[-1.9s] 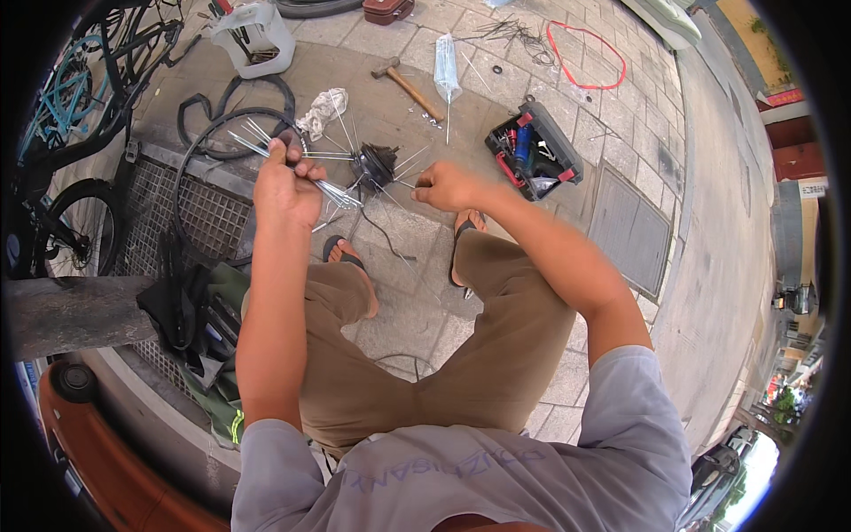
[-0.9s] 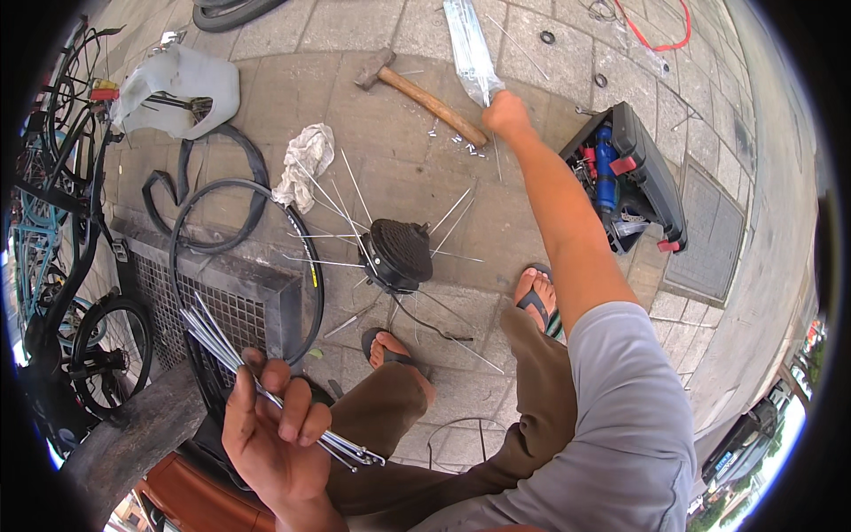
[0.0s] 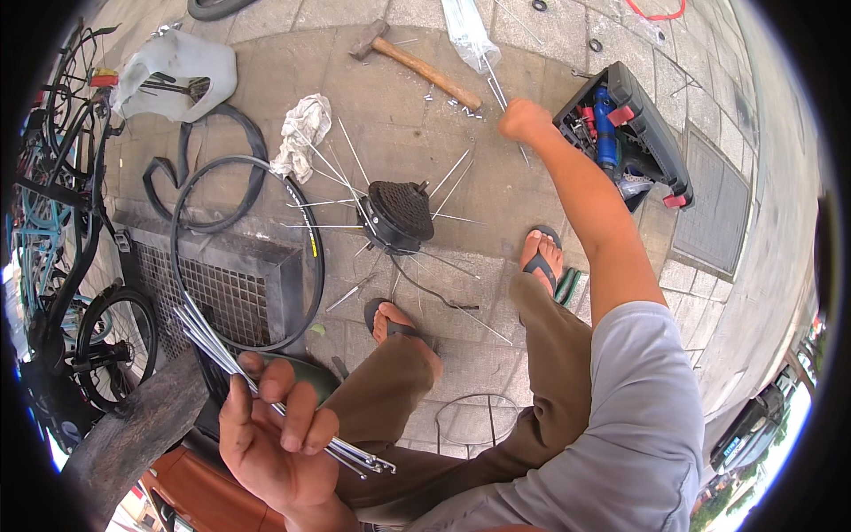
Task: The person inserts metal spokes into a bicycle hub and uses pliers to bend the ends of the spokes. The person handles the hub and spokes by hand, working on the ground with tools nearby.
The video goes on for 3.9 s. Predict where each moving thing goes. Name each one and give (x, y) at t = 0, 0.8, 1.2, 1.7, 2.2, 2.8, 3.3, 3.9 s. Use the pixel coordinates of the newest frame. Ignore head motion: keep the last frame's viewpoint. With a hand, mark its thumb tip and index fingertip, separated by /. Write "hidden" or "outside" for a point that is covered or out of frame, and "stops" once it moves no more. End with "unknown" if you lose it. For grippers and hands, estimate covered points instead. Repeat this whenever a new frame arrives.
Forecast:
bundle of metal spokes: (279, 406) (283, 444) (362, 455) (427, 478) (353, 441) (330, 415) (367, 427) (347, 403)
a few metal spokes: (496, 86) (512, 113) (465, 343) outside outside (348, 504) (363, 508) (382, 489)
left hand: (230, 384)/(248, 351) (242, 420)/(264, 390) (332, 432)/(387, 422) (458, 502)/(476, 471) (367, 450)/(382, 431) (343, 417)/(353, 391) (351, 434)/(356, 399) (338, 412)/(342, 367)
right hand: (509, 120)/(515, 117) (523, 150)/(528, 150) (541, 295)/(538, 279) (568, 516)/outside (502, 466)/(503, 432) (463, 425)/(473, 394) (427, 442)/(434, 411) (421, 440)/(426, 415)

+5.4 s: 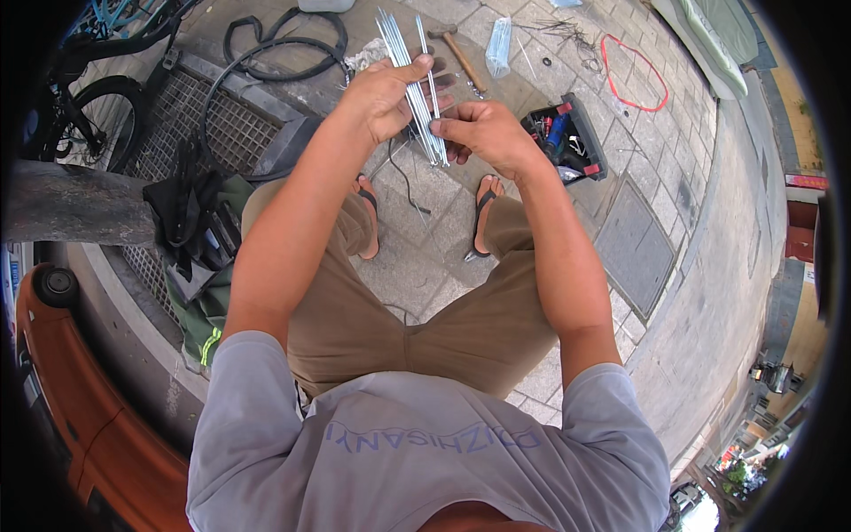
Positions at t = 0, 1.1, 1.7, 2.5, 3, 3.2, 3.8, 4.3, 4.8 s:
bundle of metal spokes: (412, 88) (421, 92) (420, 91) (417, 94) (418, 94) (418, 96) (416, 93) (417, 101) (444, 125)
left hand: (429, 57)/(433, 61) (421, 65)/(432, 71) (419, 65)/(430, 70) (421, 74)/(425, 77) (421, 73)/(430, 75) (419, 72)/(429, 76) (419, 67)/(429, 72) (431, 75)/(432, 83) (462, 106)/(466, 112)
right hand: (434, 126)/(439, 133) (435, 124)/(435, 130) (439, 125)/(436, 130) (429, 123)/(434, 124) (426, 124)/(431, 125) (427, 123)/(430, 122) (429, 126)/(430, 128) (451, 100)/(453, 114) (469, 75)/(464, 81)

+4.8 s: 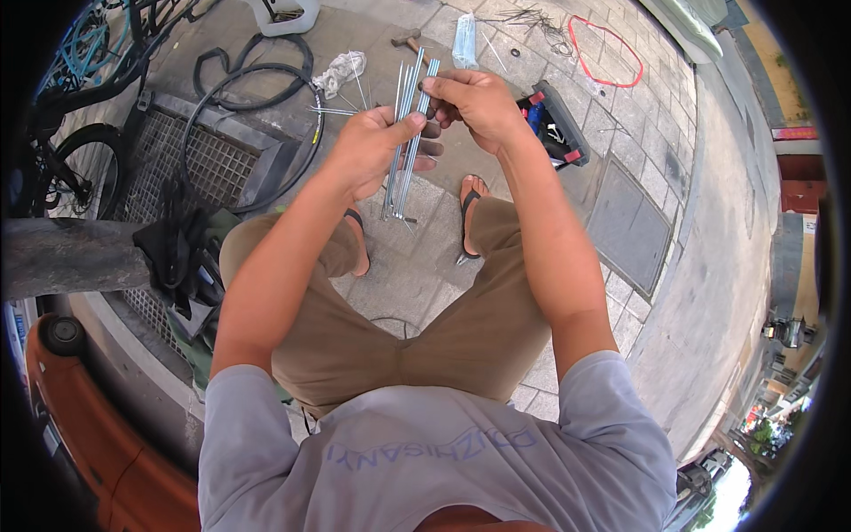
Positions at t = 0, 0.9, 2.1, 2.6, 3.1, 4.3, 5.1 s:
bundle of metal spokes: (408, 137) (388, 158) (352, 137) (355, 140) (354, 127) (355, 137) (353, 140)
green-handled pliers: hidden hidden hidden (557, 108) (446, 99) (438, 116) (434, 124)
left hand: (423, 115)/(430, 120) (406, 93)/(411, 102) (363, 82)/(370, 93) (360, 99)/(365, 110) (368, 99)/(370, 111) (372, 107)/(377, 119) (376, 115)/(375, 127)
right hand: (426, 83)/(423, 89) (494, 79)/(487, 89) (528, 262)/(527, 264) (553, 140)/(546, 118) (465, 138)/(444, 114) (444, 149)/(450, 139) (442, 150)/(447, 146)

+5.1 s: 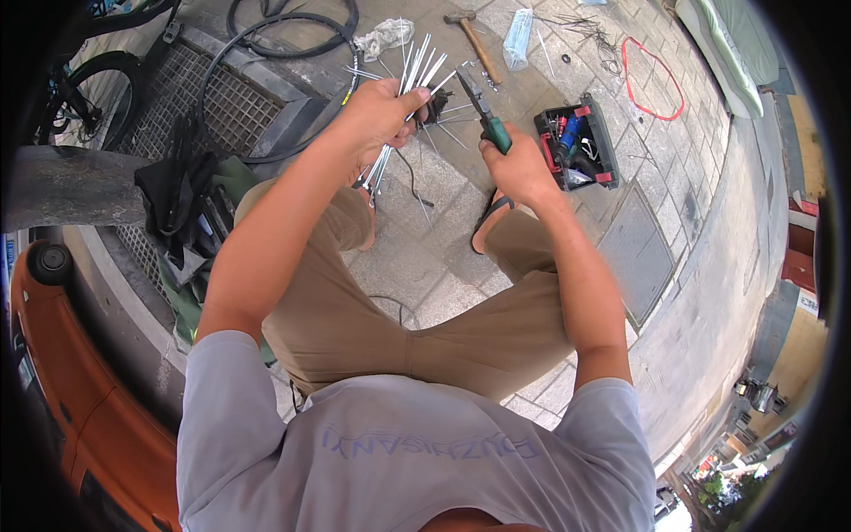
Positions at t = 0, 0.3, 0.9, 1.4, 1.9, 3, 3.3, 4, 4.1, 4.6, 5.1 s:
bundle of metal spokes: (399, 113) (403, 113) (407, 116) (409, 117) (407, 117) (414, 131) (434, 126) (442, 134) stops
green-handled pliers: (485, 116) (485, 119) (490, 125) (489, 126) (488, 128) (497, 160) (533, 186) (537, 159) (522, 151) (506, 137) (512, 138)
single metal spoke: (419, 109) (424, 107) (429, 109) (429, 112) (430, 112) (443, 144) (474, 188) (489, 152) stops
left hand: (430, 93)/(425, 105) (432, 95)/(423, 110) (438, 98)/(429, 113) (439, 99)/(429, 114) (438, 101)/(429, 114) (441, 115)/(439, 121) (468, 116)/(462, 121) (481, 118)/(469, 123) (476, 116)/(467, 120) (466, 116)/(460, 118) (467, 112)/(466, 117)

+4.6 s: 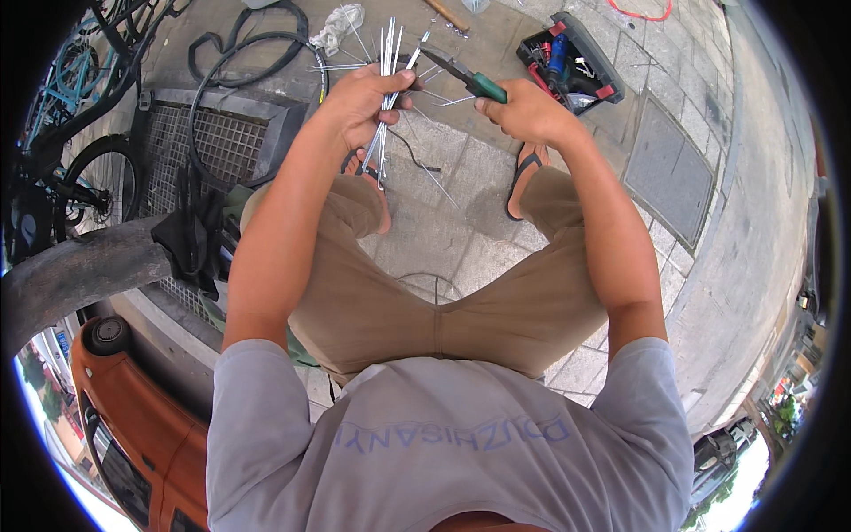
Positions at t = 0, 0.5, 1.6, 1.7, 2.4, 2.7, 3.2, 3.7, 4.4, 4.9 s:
green-handled pliers: (469, 78) (476, 77) (480, 76) (481, 74) (478, 77) (480, 76) (476, 82) (468, 85) (501, 78) (539, 125)
single metal spoke: hidden (407, 85) (413, 83) (413, 81) (411, 81) (412, 81) (410, 87) (405, 95) (421, 96) (481, 126)
right hand: (480, 102)/(500, 113) (486, 102)/(501, 108) (493, 102)/(506, 110) (493, 102)/(506, 109) (491, 100)/(504, 104) (493, 103)/(503, 104) (487, 113)/(492, 107) (490, 114)/(492, 101) (535, 106)/(529, 99) (566, 145)/(568, 140)

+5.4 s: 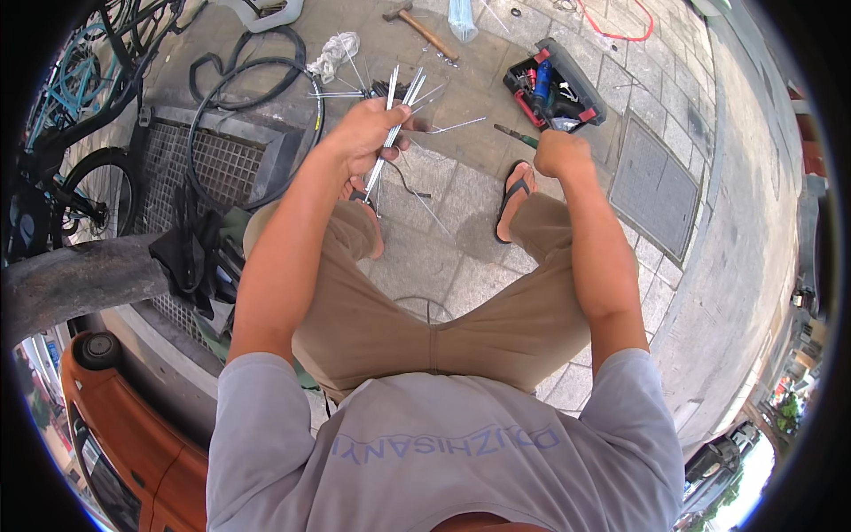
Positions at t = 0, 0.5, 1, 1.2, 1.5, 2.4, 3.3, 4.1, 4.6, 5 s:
green-handled pliers: (524, 138) (471, 112) (467, 110) (471, 107) (472, 108) (475, 105) (467, 107) (465, 105) (454, 116) (447, 114)
single metal spoke: (452, 159) (434, 168) stops
right hand: (548, 158)/(548, 154) (483, 134)/(492, 137) (478, 132)/(493, 138) (481, 130)/(495, 140) (482, 129)/(500, 139) (482, 126)/(500, 137) (481, 125)/(489, 126) (474, 133)/(479, 122) (471, 141)/(473, 128) (476, 136)/(476, 124)

